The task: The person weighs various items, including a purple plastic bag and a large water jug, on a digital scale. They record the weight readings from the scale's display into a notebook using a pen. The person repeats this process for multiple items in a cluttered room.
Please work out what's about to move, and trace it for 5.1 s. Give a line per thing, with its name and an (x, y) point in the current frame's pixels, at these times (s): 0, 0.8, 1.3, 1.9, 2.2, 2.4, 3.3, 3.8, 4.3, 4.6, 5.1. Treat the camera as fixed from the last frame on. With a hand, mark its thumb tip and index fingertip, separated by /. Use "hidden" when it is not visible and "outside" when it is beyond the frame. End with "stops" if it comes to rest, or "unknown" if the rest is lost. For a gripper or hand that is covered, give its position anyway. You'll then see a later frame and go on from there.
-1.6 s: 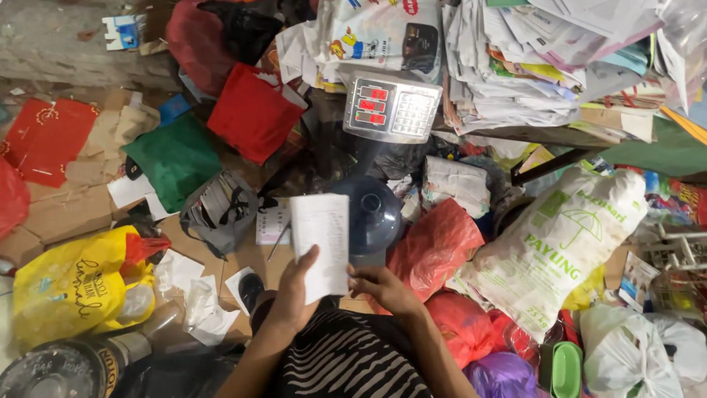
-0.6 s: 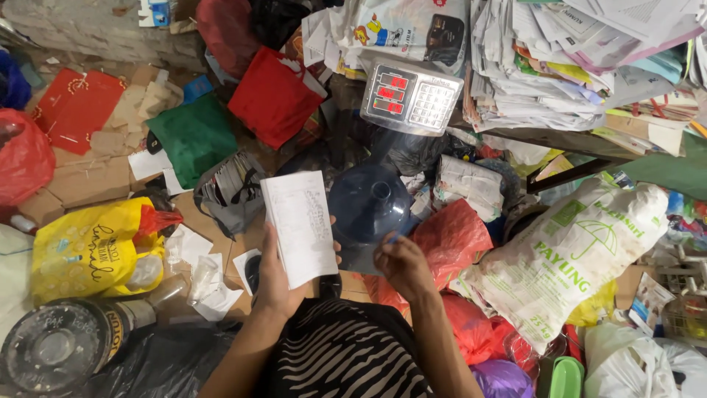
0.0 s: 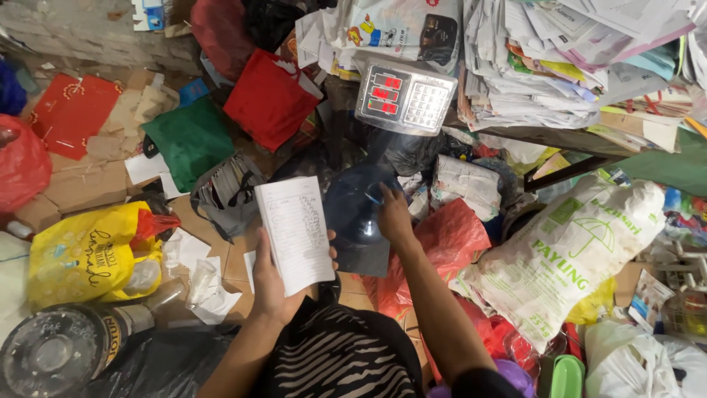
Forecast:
small white notebook: (296, 233) (242, 251) (244, 248) (241, 256) (239, 259) (239, 259) (279, 235) (259, 241) (258, 229) (261, 224) (286, 221)
blue pen: (376, 199) (358, 226) (392, 180) (431, 129) (428, 130) (429, 131) (407, 209) (442, 139) (439, 125) (419, 192) (385, 231)
left hand: (256, 230)/(315, 217) (200, 252)/(252, 233) (203, 247)/(256, 225) (200, 255)/(253, 236) (198, 258)/(253, 238) (198, 259)/(253, 238) (236, 229)/(296, 215) (217, 235)/(277, 217) (217, 224)/(273, 207) (220, 218)/(278, 203) (245, 213)/(302, 202)
right hand: (377, 205)/(382, 185) (357, 230)/(364, 207) (377, 198)/(390, 180) (429, 157)/(429, 131) (427, 153)/(427, 130) (429, 150)/(428, 132) (402, 219)/(401, 212) (434, 151)/(437, 144) (441, 138)/(442, 131) (421, 193)/(419, 186) (398, 219)/(399, 228)

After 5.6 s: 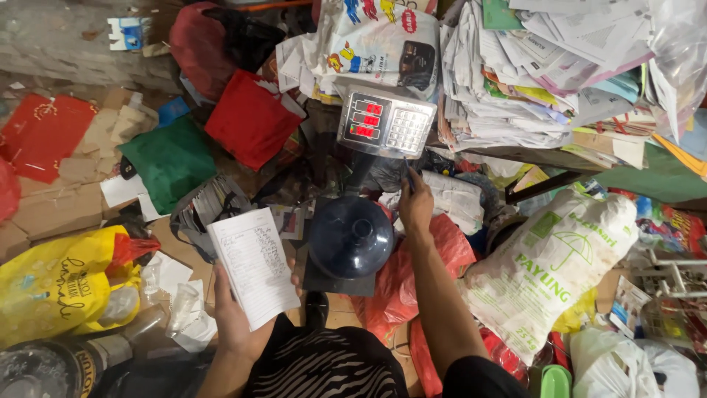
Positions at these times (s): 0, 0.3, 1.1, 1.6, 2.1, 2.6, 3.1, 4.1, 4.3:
small white notebook: (254, 266) (240, 275) (254, 263) (279, 252) (258, 245) (262, 196) (315, 187) (341, 231) (334, 229)
blue pen: (409, 177) (410, 152) (393, 221) (401, 238) (390, 266) hidden hidden hidden (409, 189)
left hand: (211, 264)/(271, 243) (200, 276)/(252, 252) (212, 263)/(269, 241) (239, 248)/(297, 233) (218, 240)/(274, 226) (233, 177)/(283, 188) (299, 173)/(331, 190) (339, 222)/(356, 228) (332, 222)/(350, 228)
right hand: (406, 179)/(410, 169) (407, 165)/(412, 154) (394, 224)/(395, 222) (393, 237)/(397, 246) (402, 251)/(396, 261) (399, 281)/(400, 282) (391, 278)/(389, 280) (399, 245)/(401, 249) (413, 207)/(413, 212)

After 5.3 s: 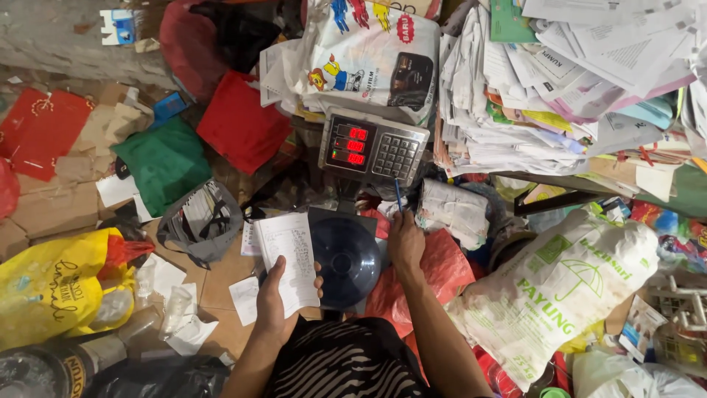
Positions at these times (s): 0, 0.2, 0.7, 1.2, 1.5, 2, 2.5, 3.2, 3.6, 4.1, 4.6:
small white notebook: (287, 263) (285, 266) (286, 270) (288, 272) (290, 271) (284, 275) (284, 276) (281, 276) (281, 275) (285, 277) (286, 278)
blue pen: (398, 196) (398, 195) (388, 190) (389, 186) (375, 176) (365, 176) (363, 171) (371, 163) (371, 167) (375, 164) (377, 167)
left hand: (279, 256)/(309, 252) (277, 259)/(306, 254) (278, 263)/(306, 258) (279, 265)/(307, 259) (282, 266)/(309, 259) (274, 271)/(302, 264) (274, 272)/(302, 263) (270, 273)/(299, 264) (271, 272)/(301, 263) (273, 273)/(303, 265) (276, 275)/(305, 267)
right hand: (398, 212)/(399, 216) (397, 209)/(399, 215) (389, 206)/(392, 210) (390, 201)/(394, 201) (384, 193)/(389, 191) (376, 191)/(380, 184) (373, 188)/(377, 178) (380, 181)/(383, 172) stops

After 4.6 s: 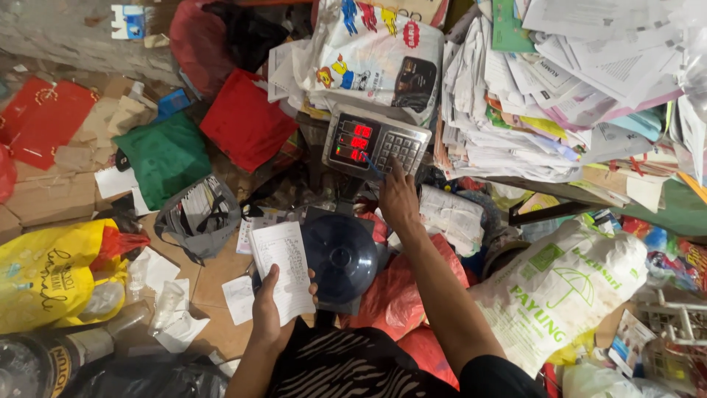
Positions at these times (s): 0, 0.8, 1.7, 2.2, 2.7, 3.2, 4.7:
small white notebook: (283, 271) (280, 270) (281, 268) (277, 269) (268, 256) (251, 226) (279, 234)
blue pen: (377, 169) (370, 175) (369, 176) (359, 181) (367, 208) (400, 251) (407, 160)
left hand: (273, 267)/(302, 262) (272, 263)/(302, 260) (271, 263)/(299, 257) (267, 262)/(295, 256) (257, 251)/(288, 243) (239, 220)/(277, 215) (269, 227)/(298, 225)
right hand: (381, 185)/(387, 175) (380, 188)/(383, 182) (379, 190)/(384, 184) (369, 195)/(376, 190) (373, 231)/(371, 233) (384, 267)/(379, 270) (412, 177)/(415, 162)

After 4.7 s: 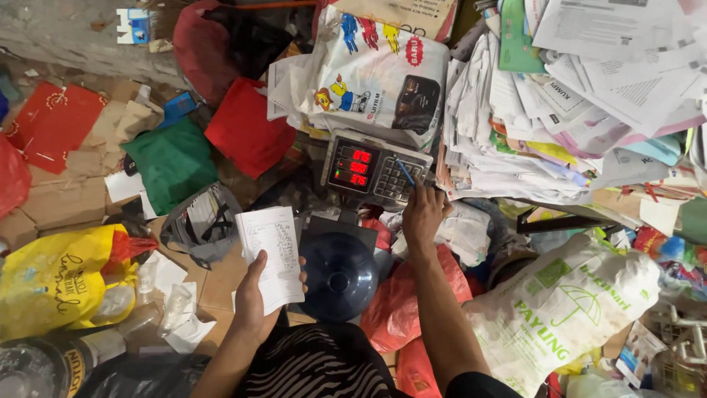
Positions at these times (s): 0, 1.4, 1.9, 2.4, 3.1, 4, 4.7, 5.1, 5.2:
small white notebook: (271, 256) (205, 253) (201, 249) (214, 251) (196, 287) (206, 276) (203, 285) stops
blue pen: (407, 174) (368, 200) (364, 273) (382, 234) (412, 168) (415, 161) (417, 169) (405, 192) (406, 195)
left hand: (260, 252)/(291, 246) (190, 250)/(235, 239) (183, 245)/(232, 237) (195, 249)/(241, 241) (180, 283)/(223, 267) (189, 275)/(230, 259) (185, 284)/(226, 265) (185, 290)/(225, 270) (184, 292)/(225, 271)
right hand: (412, 191)/(415, 176) (374, 212)/(376, 198) (368, 271)/(366, 277) (372, 302)/(374, 303) (381, 167)/(417, 153) (382, 157)/(419, 162) (386, 167)/(416, 163) (383, 193)/(402, 187) (385, 196)/(398, 194)

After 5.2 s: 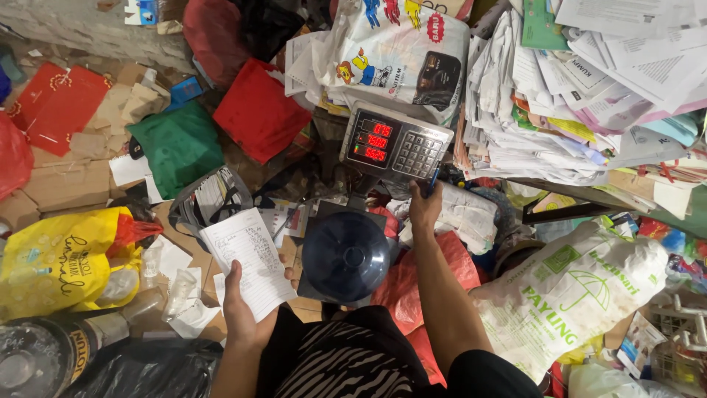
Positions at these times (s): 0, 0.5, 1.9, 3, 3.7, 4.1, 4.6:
small white notebook: (249, 262) (249, 263) (250, 259) (324, 218) (329, 182) (317, 172) (303, 165)
blue pen: (433, 179) (441, 175) (451, 155) (436, 244) (322, 288) (321, 275) (311, 269)
left hand: (233, 261)/(268, 244) (234, 262)/(267, 246) (234, 258)/(268, 242) (293, 209)/(348, 208) (290, 168)/(352, 187) (276, 158)/(341, 179) (260, 151)/(330, 168)
right hand: (412, 180)/(425, 179) (425, 173)/(428, 177) (433, 153)/(435, 161) (433, 233)/(433, 242) (295, 237)/(307, 230) (292, 227)/(300, 223) (281, 220)/(288, 216)

